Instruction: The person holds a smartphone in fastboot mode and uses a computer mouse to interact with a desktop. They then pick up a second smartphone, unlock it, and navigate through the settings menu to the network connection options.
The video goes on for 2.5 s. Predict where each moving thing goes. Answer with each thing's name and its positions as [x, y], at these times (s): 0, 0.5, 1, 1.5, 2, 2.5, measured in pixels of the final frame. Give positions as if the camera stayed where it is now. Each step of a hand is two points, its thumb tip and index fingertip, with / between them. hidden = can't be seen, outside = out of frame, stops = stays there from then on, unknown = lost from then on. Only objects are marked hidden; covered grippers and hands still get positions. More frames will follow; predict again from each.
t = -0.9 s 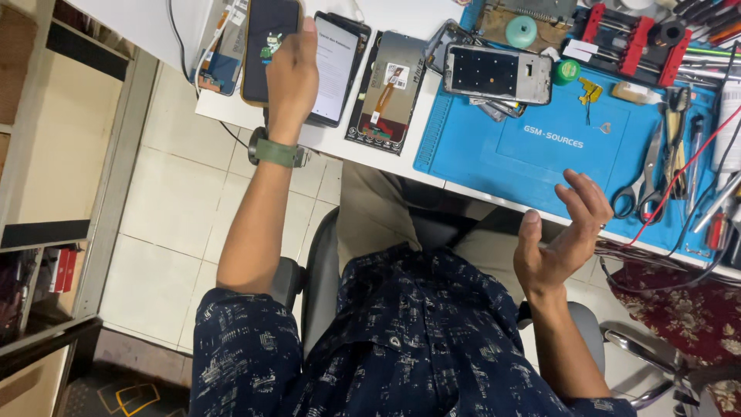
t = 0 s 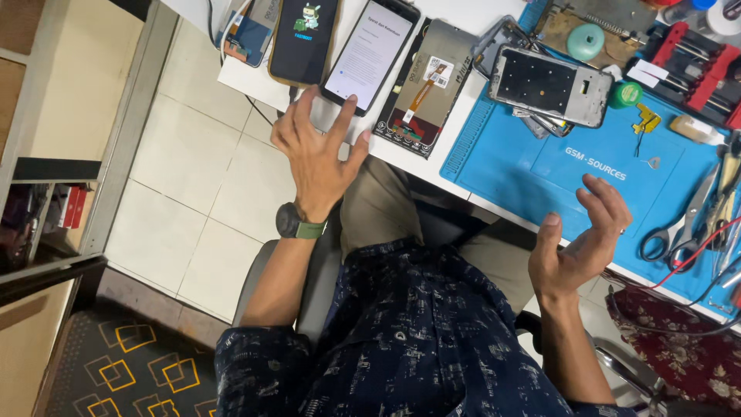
black smartphone with white screen: [370, 54] [372, 55] [371, 55] [358, 63] stops
left hand: [366, 134]/[356, 105] [370, 128]/[324, 109] [372, 126]/[317, 104] [373, 125]/[311, 107] [371, 125]/[312, 107] [365, 129]/[301, 105]
right hand: [559, 219]/[580, 203] [528, 162]/[531, 141] [410, 4]/outside [387, 65]/[358, 67] [391, 56]/[368, 52] [397, 105]/[368, 99]

